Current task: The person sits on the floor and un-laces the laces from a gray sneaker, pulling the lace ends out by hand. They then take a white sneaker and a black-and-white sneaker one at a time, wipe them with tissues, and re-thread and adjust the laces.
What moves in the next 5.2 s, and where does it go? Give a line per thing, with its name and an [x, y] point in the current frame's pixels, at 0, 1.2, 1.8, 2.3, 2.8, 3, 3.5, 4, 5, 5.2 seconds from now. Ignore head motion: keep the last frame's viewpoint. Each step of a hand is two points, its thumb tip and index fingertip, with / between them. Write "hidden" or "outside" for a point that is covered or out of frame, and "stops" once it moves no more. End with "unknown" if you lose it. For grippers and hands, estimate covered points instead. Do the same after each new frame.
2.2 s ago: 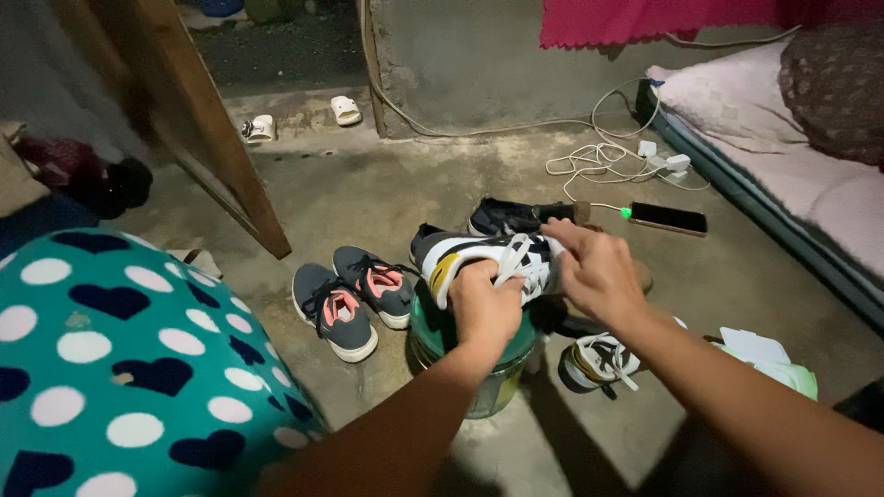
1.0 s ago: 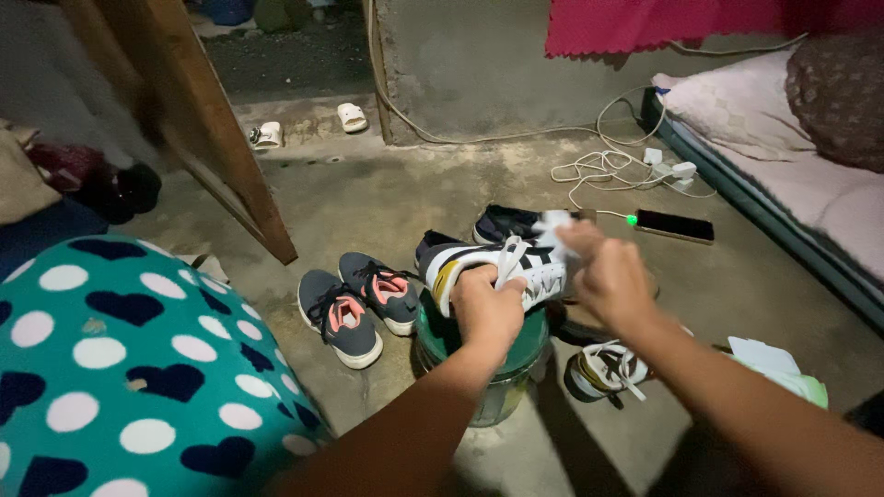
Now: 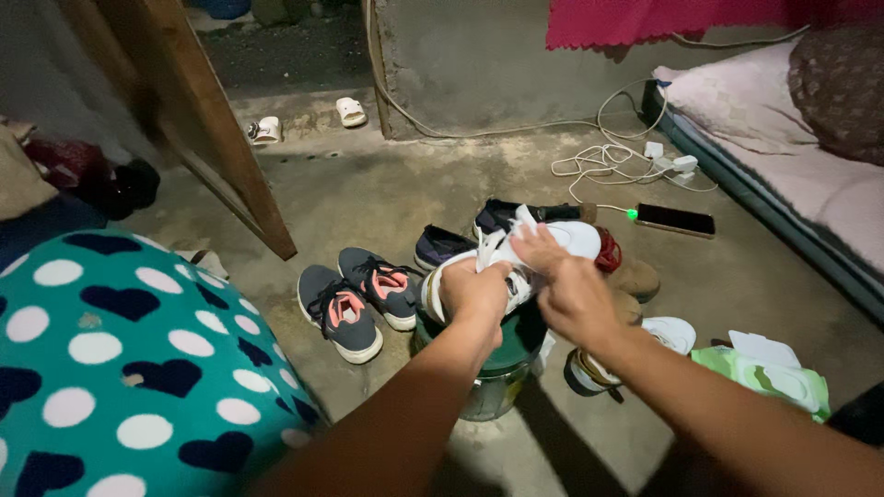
white sneaker with black stripes: [508, 262] [506, 272] [509, 281] [511, 276] [511, 278] [510, 280] [513, 280] [517, 281] [505, 279] [507, 281]
white tissue wipe: [524, 225] [574, 247] [561, 240] [627, 257] [582, 235] [587, 242] [591, 251] [603, 273] [550, 242] [568, 240]
left hand: [509, 264]/[508, 266] [503, 267]/[503, 270] [511, 273]/[514, 268] [511, 277]/[513, 268] [512, 280]/[516, 270] [516, 280]/[518, 274] stops
right hand: [559, 286]/[519, 239] [590, 254]/[587, 230] [574, 271]/[559, 230] [644, 236]/[640, 232] [593, 252]/[580, 245] [589, 258]/[584, 250] [583, 258]/[590, 263] [623, 250]/[623, 265] [568, 269]/[555, 256] [577, 268]/[574, 263]

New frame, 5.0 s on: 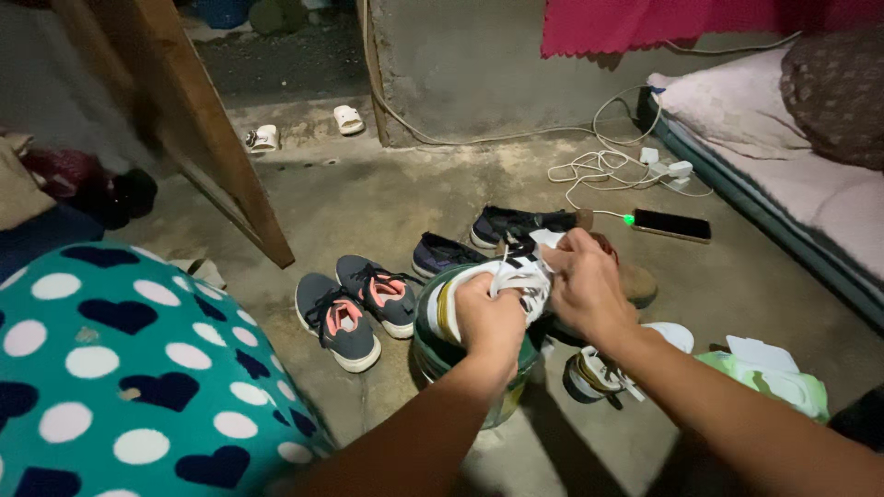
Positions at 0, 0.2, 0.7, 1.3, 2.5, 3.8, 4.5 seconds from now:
white tissue wipe: [550, 246] [568, 243] [551, 248] [605, 252] [614, 250] [668, 238] [554, 244]
left hand: [519, 284]/[525, 283] [518, 287]/[523, 281] [519, 279]/[522, 282] [518, 279]/[525, 272] [489, 271]/[483, 276] [471, 274]/[474, 272] [475, 275]/[479, 269]
right hand: [568, 272]/[554, 260] [577, 271]/[574, 266] [568, 265]/[551, 257] [605, 228]/[611, 250] [626, 231]/[612, 235] [668, 211]/[670, 211] [577, 269]/[556, 256]

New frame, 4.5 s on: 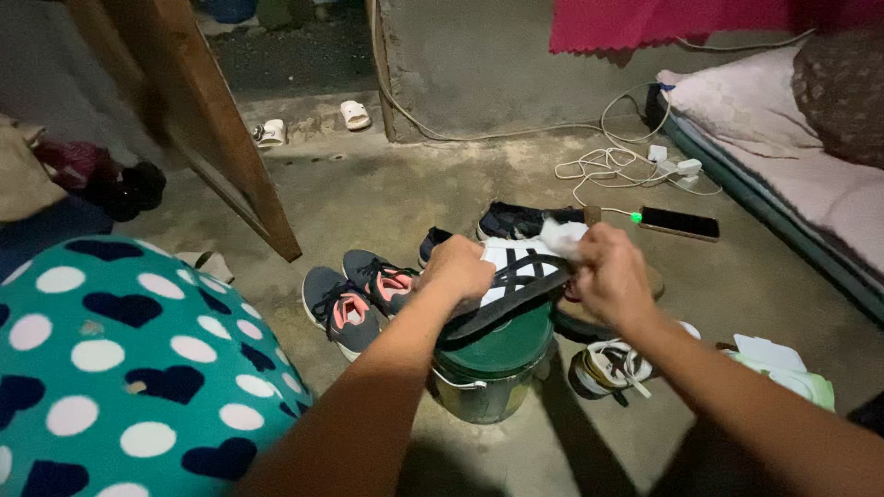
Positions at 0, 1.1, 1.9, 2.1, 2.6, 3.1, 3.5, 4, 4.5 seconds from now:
white sneaker with black stripes: [510, 280] [518, 278] [517, 280] [529, 280] [518, 288] [519, 283] [522, 281] [523, 280] [534, 284]
white tissue wipe: [564, 240] [598, 243] [584, 243] [600, 238] [586, 230] [577, 232] [556, 249] [571, 245] [591, 243]
left hand: [483, 270]/[487, 264] [498, 262]/[469, 268] [501, 267]/[478, 272] [508, 266]/[484, 264] [506, 262]/[483, 271] [504, 255]/[487, 269] [504, 256]/[487, 266] [502, 253]/[485, 259] [502, 277]/[493, 284]
right hand: [586, 266]/[565, 253] [607, 236]/[599, 231] [613, 262]/[585, 242] [625, 249]/[603, 233] [608, 235]/[601, 237] [591, 268]/[563, 245] [560, 295]/[533, 274] [577, 283]/[567, 274] [592, 266]/[586, 257]

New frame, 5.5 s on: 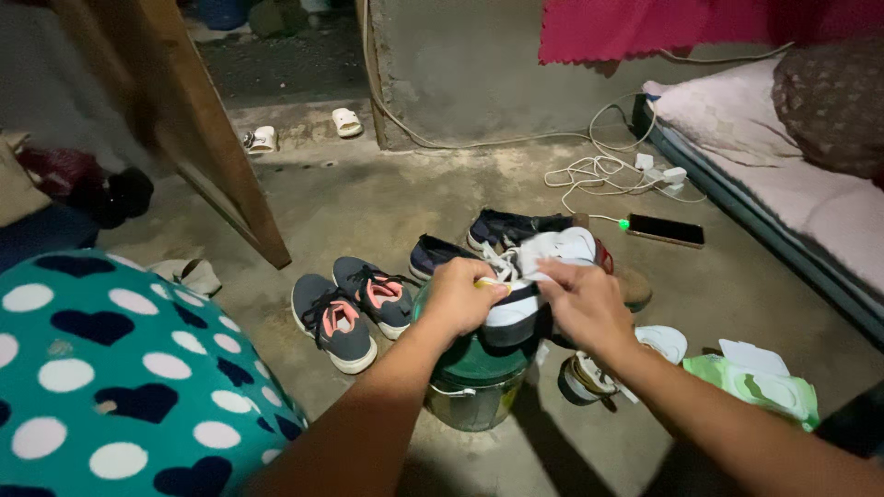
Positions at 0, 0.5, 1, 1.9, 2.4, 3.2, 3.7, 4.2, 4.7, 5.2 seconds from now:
white sneaker with black stripes: [528, 290] [529, 237] [541, 256] [499, 273] [510, 277] [485, 248] [485, 248] [495, 264] [530, 316] [518, 313]
white tissue wipe: [552, 251] [595, 216] [574, 240] [613, 190] [547, 163] [565, 252] [537, 266] [569, 232] [545, 205] [530, 215]
left hand: [508, 291]/[496, 282] [507, 207]/[518, 217] [532, 233]/[539, 228] [502, 166]/[496, 175] [511, 185]/[512, 190] [444, 156]/[439, 156] [435, 157]/[438, 161] [484, 222]/[485, 205] [511, 249]/[515, 247] [500, 247]/[502, 249]
right hand: [553, 287]/[546, 266] [642, 201]/[633, 205] [567, 224]/[551, 229] [623, 177]/[611, 159] [569, 220]/[538, 179] [603, 246]/[578, 224] [543, 258]/[538, 242] [583, 217]/[574, 198] [556, 250]/[531, 218] [545, 260]/[515, 230]

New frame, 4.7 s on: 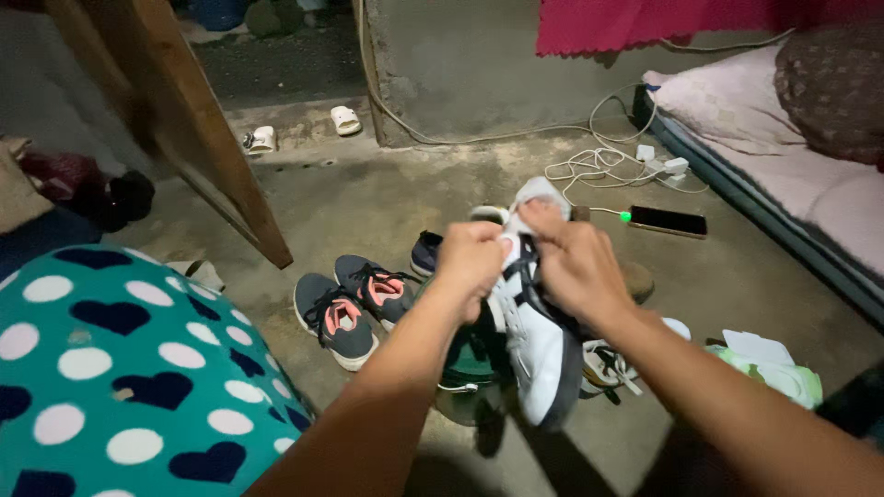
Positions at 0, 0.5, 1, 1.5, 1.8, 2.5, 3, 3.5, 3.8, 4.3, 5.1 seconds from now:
white sneaker with black stripes: [528, 311] [515, 308] [511, 309] [495, 318] [499, 320] [513, 314] [532, 326] [488, 290] [492, 285] [481, 297] [471, 280]
white tissue wipe: [539, 199] [524, 209] [526, 218] [571, 260] [500, 248] [523, 232] [527, 221] [577, 254] [600, 240] [521, 271] [585, 269]
left hand: [507, 243]/[511, 242] [496, 242]/[498, 244] [493, 242]/[492, 238] [484, 261]/[480, 258] [481, 268]/[489, 257] [496, 269]/[501, 253] [513, 266]/[519, 253] [462, 254]/[455, 255] [472, 273]/[460, 256] [466, 285]/[456, 277] [464, 288]/[450, 285]
right hand: [551, 244]/[526, 212] [540, 254]/[510, 225] [545, 260]/[517, 230] [601, 243]/[591, 237] [520, 284]/[494, 263] [527, 265]/[524, 267] [535, 244]/[525, 233] [611, 226]/[596, 227] [613, 220]/[605, 221] [536, 303]/[517, 288] [617, 253]/[594, 252]

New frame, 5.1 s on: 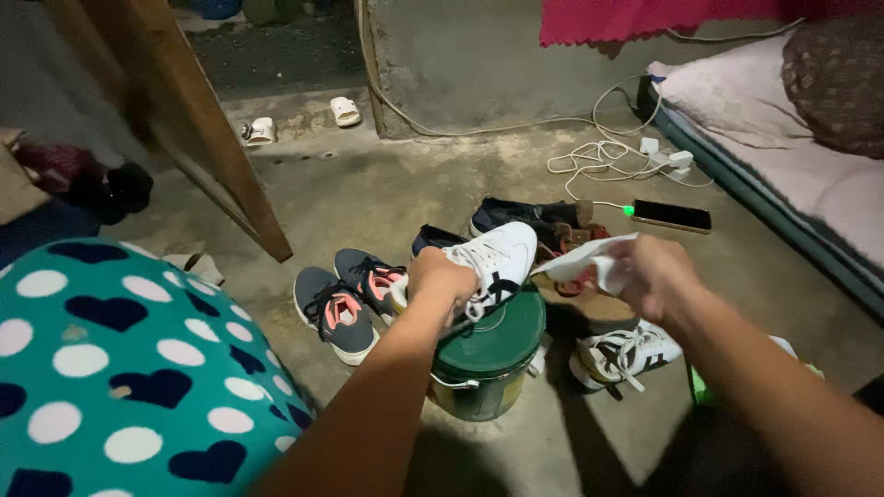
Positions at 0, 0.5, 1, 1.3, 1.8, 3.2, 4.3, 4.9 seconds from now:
white sneaker with black stripes: [475, 273] [484, 271] [490, 275] [495, 279] [494, 278] [499, 270] stops
white tissue wipe: [591, 262] [515, 282] [530, 294] [559, 259] [528, 281] [526, 279] [549, 224] [533, 236]
left hand: [468, 282]/[454, 278] [487, 279]/[472, 277] [483, 284]/[470, 280] [487, 286]/[476, 282] [491, 283]/[473, 283] [480, 301]/[461, 287] [471, 281]/[464, 280] [458, 280]/[455, 278]
right hand: [624, 246]/[601, 245] [518, 298]/[504, 266] [545, 285]/[537, 273] [570, 245]/[567, 239] [544, 275]/[533, 266] [544, 275]/[531, 258] [561, 237]/[550, 218] [556, 240]/[548, 226]

